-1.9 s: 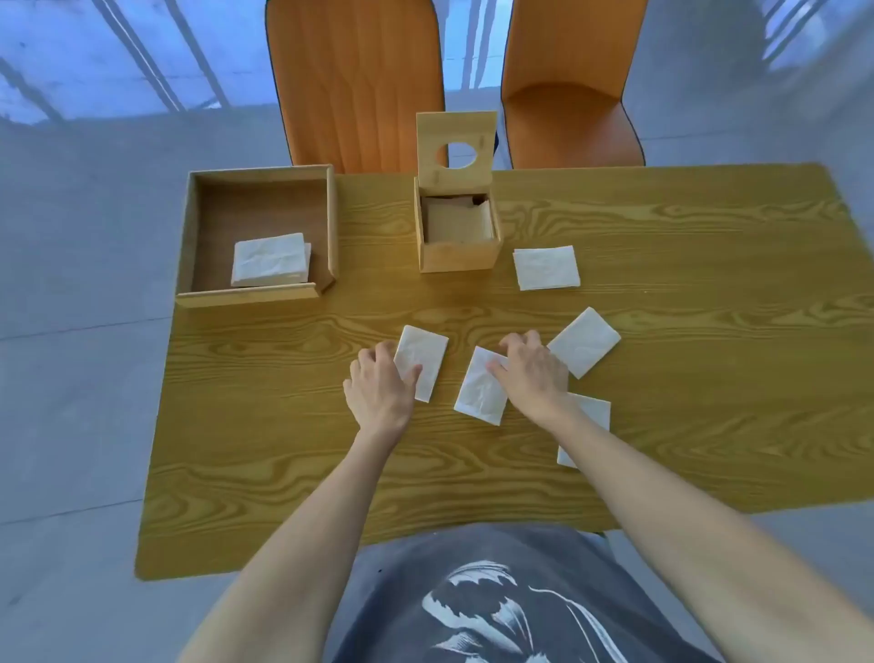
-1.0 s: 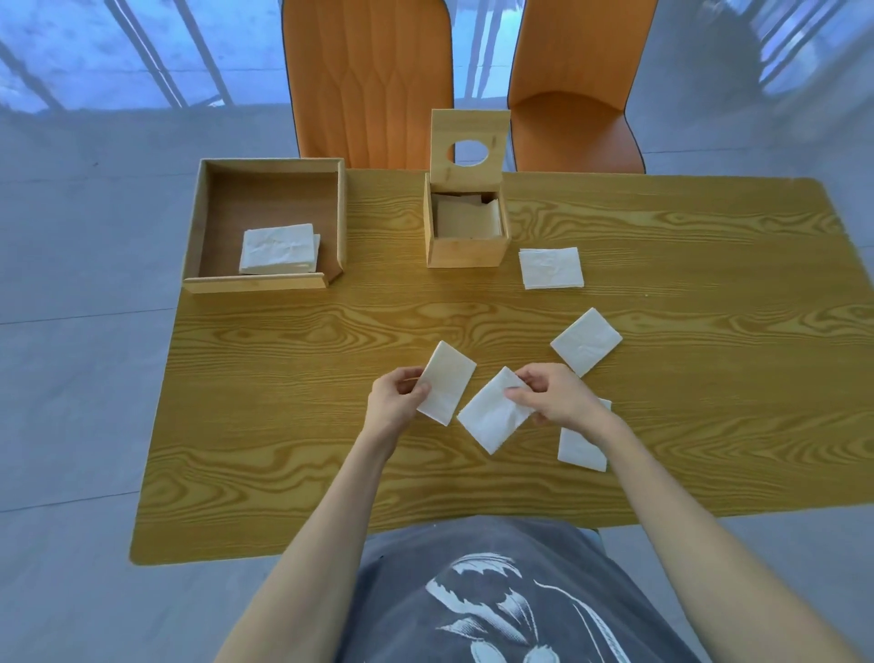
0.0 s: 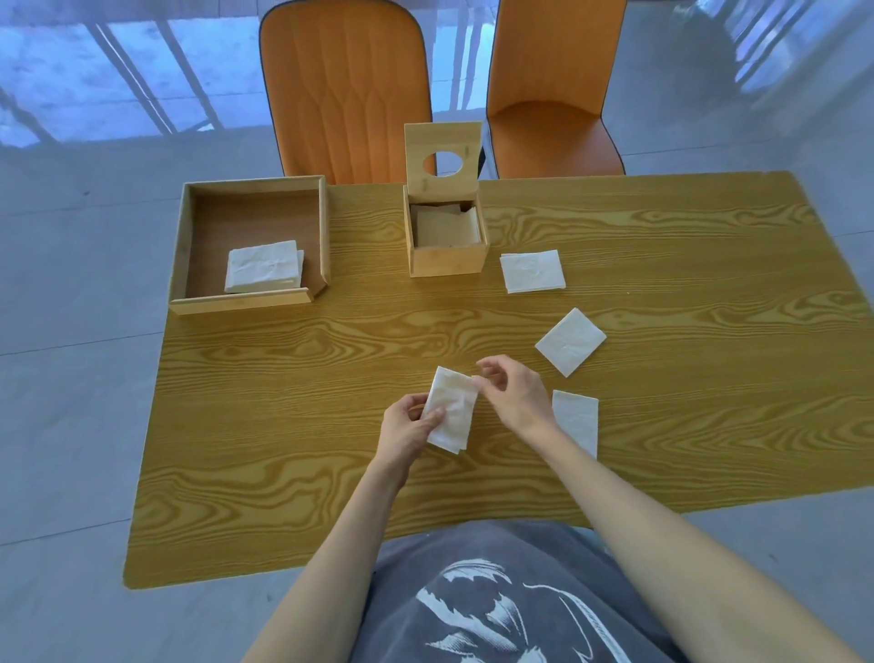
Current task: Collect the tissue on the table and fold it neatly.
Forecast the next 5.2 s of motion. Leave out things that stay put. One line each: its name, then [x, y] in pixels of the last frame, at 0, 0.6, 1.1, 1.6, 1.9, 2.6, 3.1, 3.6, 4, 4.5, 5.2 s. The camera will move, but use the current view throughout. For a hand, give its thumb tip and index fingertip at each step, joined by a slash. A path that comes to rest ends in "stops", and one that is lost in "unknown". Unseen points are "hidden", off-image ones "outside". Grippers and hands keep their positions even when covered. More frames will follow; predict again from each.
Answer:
white folded tissue: [452, 409] [479, 414] [474, 411] hidden hidden hidden hidden hidden hidden hidden hidden
white folded tissue: [576, 422] [576, 422] [543, 434] [482, 417] [476, 404] [475, 377] [466, 389] [463, 394] [452, 382] hidden hidden
white folded tissue: [571, 342] [571, 342] [571, 342] [571, 342] [571, 342] [563, 339] [531, 371] [522, 379] [486, 403] [463, 393] [464, 389]
left hand: [443, 411]/[436, 398] [467, 417]/[464, 399] [463, 412]/[461, 400] [459, 412]/[469, 404] [467, 388]/[466, 393] [458, 376]/[452, 373] [451, 386]/[446, 385] [446, 391]/[445, 386] [447, 391]/[448, 385] [448, 377]/[450, 384] [453, 385]/[443, 382]
right hand: [474, 377]/[479, 365] [559, 401]/[591, 396] [540, 402]/[541, 397] [478, 387]/[477, 385] [469, 375]/[471, 373] [568, 336]/[586, 319] [525, 368]/[561, 354] [538, 357]/[527, 364] [482, 383]/[479, 384] [460, 367]/[457, 364] [499, 308]/[515, 278]

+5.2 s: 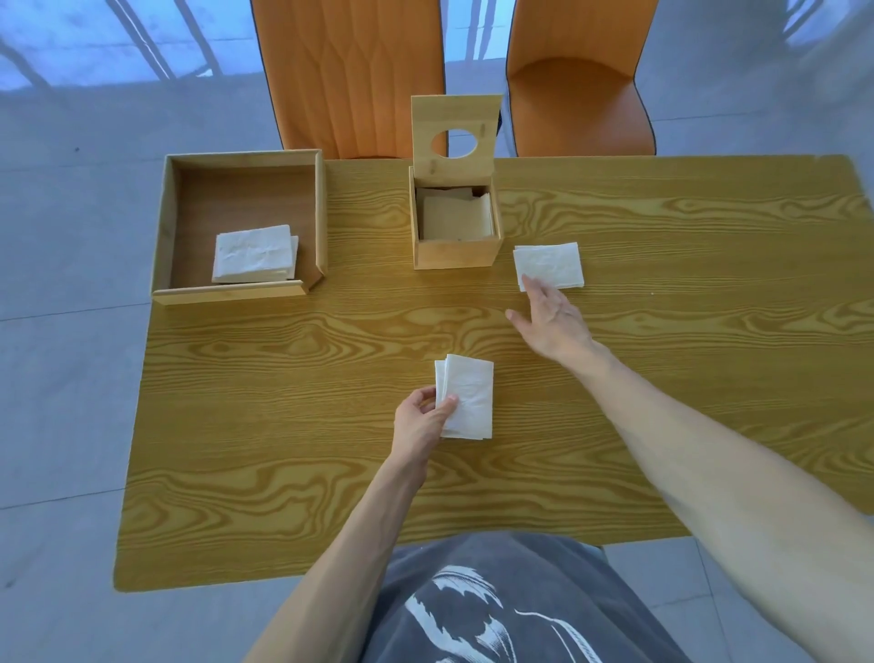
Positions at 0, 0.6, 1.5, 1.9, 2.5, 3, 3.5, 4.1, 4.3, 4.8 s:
white folded tissue: [468, 398] [469, 407] [466, 415] [454, 420] hidden hidden hidden hidden hidden hidden
white folded tissue: [549, 265] [526, 366] [526, 382] [493, 399] [471, 406] [458, 390] [470, 406] [469, 396] [470, 394] [463, 256]
left hand: [456, 395]/[446, 389] [456, 404]/[445, 394] [453, 410]/[442, 396] [447, 405]/[445, 396] [450, 400]/[447, 395] [452, 410]/[449, 383] [440, 423]/[440, 388] [446, 415]/[450, 392] [452, 412]/[451, 395] [432, 244]/[426, 235]
right hand: [510, 311]/[530, 276] [533, 382]/[535, 380] [538, 381]/[541, 360] [499, 388]/[495, 381] [471, 394]/[477, 390] [462, 411]/[463, 400] [484, 417]/[484, 392] [487, 405]/[488, 388] [486, 404]/[488, 389] [492, 249]/[493, 242]

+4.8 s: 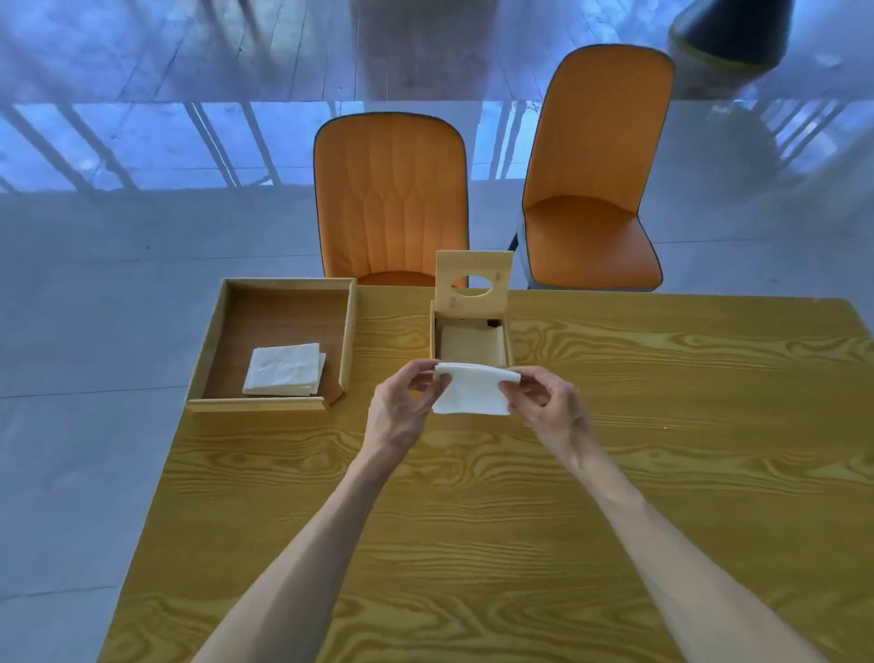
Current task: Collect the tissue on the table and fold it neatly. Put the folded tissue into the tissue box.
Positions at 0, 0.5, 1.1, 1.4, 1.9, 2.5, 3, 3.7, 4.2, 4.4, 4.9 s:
white folded tissue: [475, 388] [473, 344] stops
stack of white tissues: [284, 369] [284, 369] [284, 369] [284, 369] [284, 369] [284, 369] [284, 363] [283, 362] [335, 405] [383, 436] [459, 482]
left hand: [446, 377]/[442, 366] [447, 321]/[438, 320] [445, 330]/[425, 310] [444, 332]/[427, 317] [413, 348]/[403, 351] [245, 356]/[226, 351] [258, 358]/[234, 352] [266, 370]/[254, 357] [316, 421]/[314, 396] [368, 454]/[370, 432] [445, 494]/[450, 469]
right hand: [502, 385]/[503, 376] [503, 319]/[505, 329] [489, 326]/[509, 317] [488, 331]/[516, 323] [481, 319]/[478, 314] [317, 388]/[300, 388] [319, 405]/[285, 373] [297, 381]/[296, 359] [344, 439]/[349, 398] [393, 455]/[397, 440] [475, 495]/[478, 478]

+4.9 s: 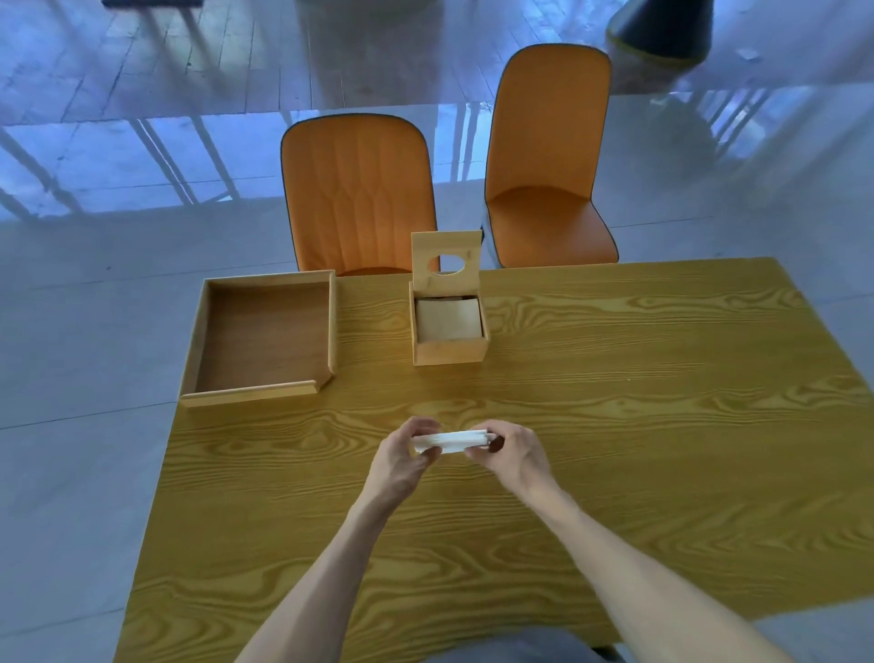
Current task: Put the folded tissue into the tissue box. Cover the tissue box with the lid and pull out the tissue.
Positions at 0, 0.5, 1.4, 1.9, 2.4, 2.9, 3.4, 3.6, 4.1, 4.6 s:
stack of white tissues: [451, 442] [462, 427] [463, 351] [456, 298] stops
wooden tissue box lid with oval hole: [447, 262] [447, 262] [447, 262] [447, 262] [447, 262] [447, 262] [448, 275] [449, 295] [451, 295] [452, 303]
left hand: [439, 454]/[442, 430] [448, 450]/[450, 411] [439, 362]/[429, 347] [427, 292]/[419, 294] [426, 295]/[417, 293] [426, 301]/[406, 271] [421, 309]/[415, 276] [399, 304]/[414, 293] [424, 304]/[411, 302] [427, 320]/[412, 312]
right hand: [467, 452]/[467, 437] [471, 442]/[471, 419] [484, 360]/[486, 350] [477, 295]/[482, 302] [469, 300]/[474, 299] [469, 304]/[491, 260] [475, 310]/[478, 274] [490, 295]/[476, 285] [480, 299]/[483, 302] [481, 315]/[490, 312]

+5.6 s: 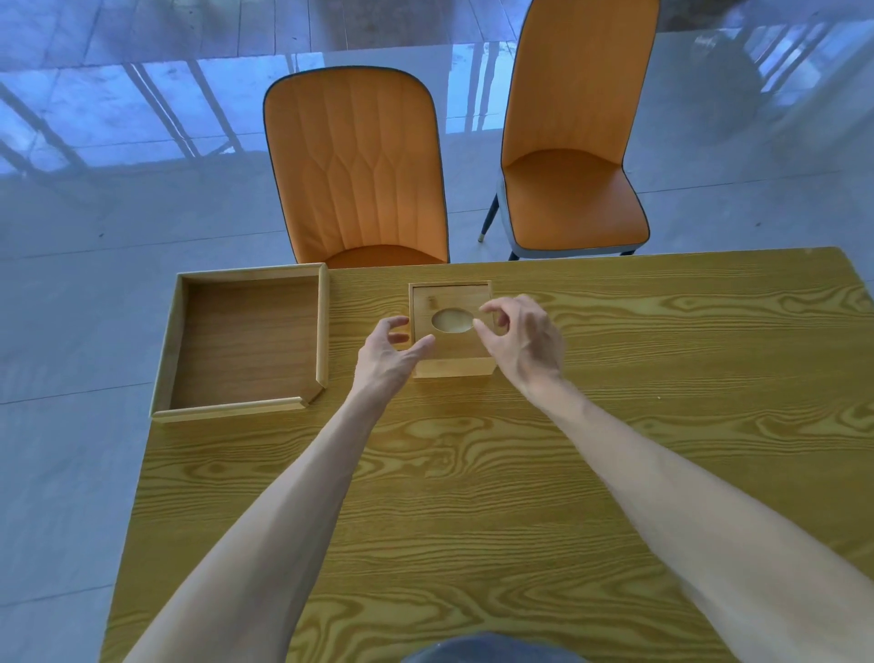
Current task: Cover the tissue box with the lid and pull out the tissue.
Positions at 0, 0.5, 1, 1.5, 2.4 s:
right hand: [475, 318]/[486, 308] [448, 306]/[460, 309] [445, 311]/[452, 312] [443, 317]/[455, 306] [469, 309]/[468, 310]

